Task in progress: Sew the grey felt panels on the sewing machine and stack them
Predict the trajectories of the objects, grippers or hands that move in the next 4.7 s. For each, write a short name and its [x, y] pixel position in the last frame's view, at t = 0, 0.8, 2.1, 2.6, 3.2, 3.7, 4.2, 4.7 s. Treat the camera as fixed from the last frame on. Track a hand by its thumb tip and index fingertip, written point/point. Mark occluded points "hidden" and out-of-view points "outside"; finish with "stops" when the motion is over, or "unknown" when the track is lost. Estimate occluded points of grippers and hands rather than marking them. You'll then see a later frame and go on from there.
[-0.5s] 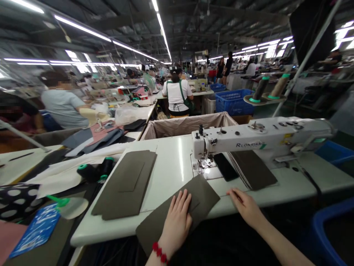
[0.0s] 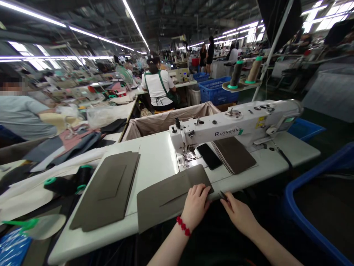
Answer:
grey felt panel: [173, 197] [175, 198] [105, 194] [97, 195] [94, 194] [94, 194] [95, 188] [94, 188]
stack of grey felt panels: [108, 189] [108, 189] [108, 189] [102, 196] [100, 195] [99, 195] [101, 190] [99, 190]
small metal thread snips: [223, 196] [216, 197] hidden hidden hidden hidden hidden [234, 174]
left hand: [211, 201]/[210, 189] [208, 198]/[209, 199] [100, 181]/[92, 190] [95, 182]/[88, 190] [94, 181]/[87, 189] [99, 176]/[91, 186] [91, 173]/[76, 174] [177, 191]/[180, 183]
right hand: [224, 201]/[225, 202] [220, 199]/[220, 202] [118, 188]/[124, 184] [115, 180]/[120, 178] [111, 178]/[115, 176] [106, 185]/[110, 180] [131, 192]/[128, 189] [239, 176]/[232, 168]

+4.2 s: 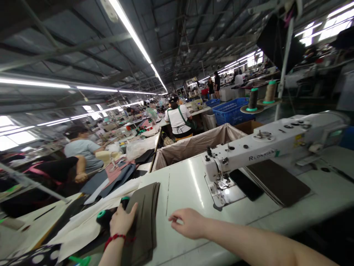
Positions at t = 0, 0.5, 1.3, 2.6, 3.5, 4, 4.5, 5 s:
grey felt panel: [279, 182] [277, 179] outside [229, 242] [229, 245] [228, 239] [221, 224] [214, 206]
small metal thread snips: hidden [285, 204] [235, 221] [229, 204] stops
left hand: [137, 203]/[124, 205] [222, 227]/[221, 217] [218, 246]/[213, 222] [227, 218]/[220, 194] [227, 219]/[220, 195] [224, 216]/[225, 203] [220, 213]/[226, 208] [219, 213]/[225, 207]
right hand: [174, 226]/[171, 223] [295, 208]/[280, 196] [237, 223]/[226, 217] [231, 202]/[222, 193] stops

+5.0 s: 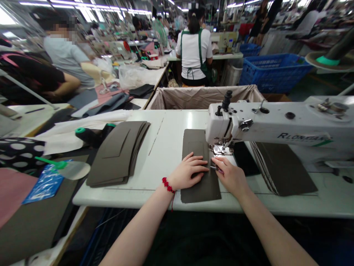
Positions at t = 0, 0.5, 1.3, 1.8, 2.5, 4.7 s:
grey felt panel: [199, 164] [198, 150] [195, 133] [195, 131] [195, 130] hidden
small metal thread snips: [215, 168] [214, 168] [215, 169] [215, 169] [215, 169] [251, 207]
left hand: [202, 174]/[211, 171] [202, 174]/[210, 170] [204, 168]/[208, 158] [204, 168]/[207, 155] [204, 168]/[206, 154] unknown
right hand: [218, 169]/[213, 159] [219, 169]/[213, 159] [218, 169]/[213, 160] [218, 169]/[212, 160] [218, 169]/[212, 160] [247, 206]/[241, 203]

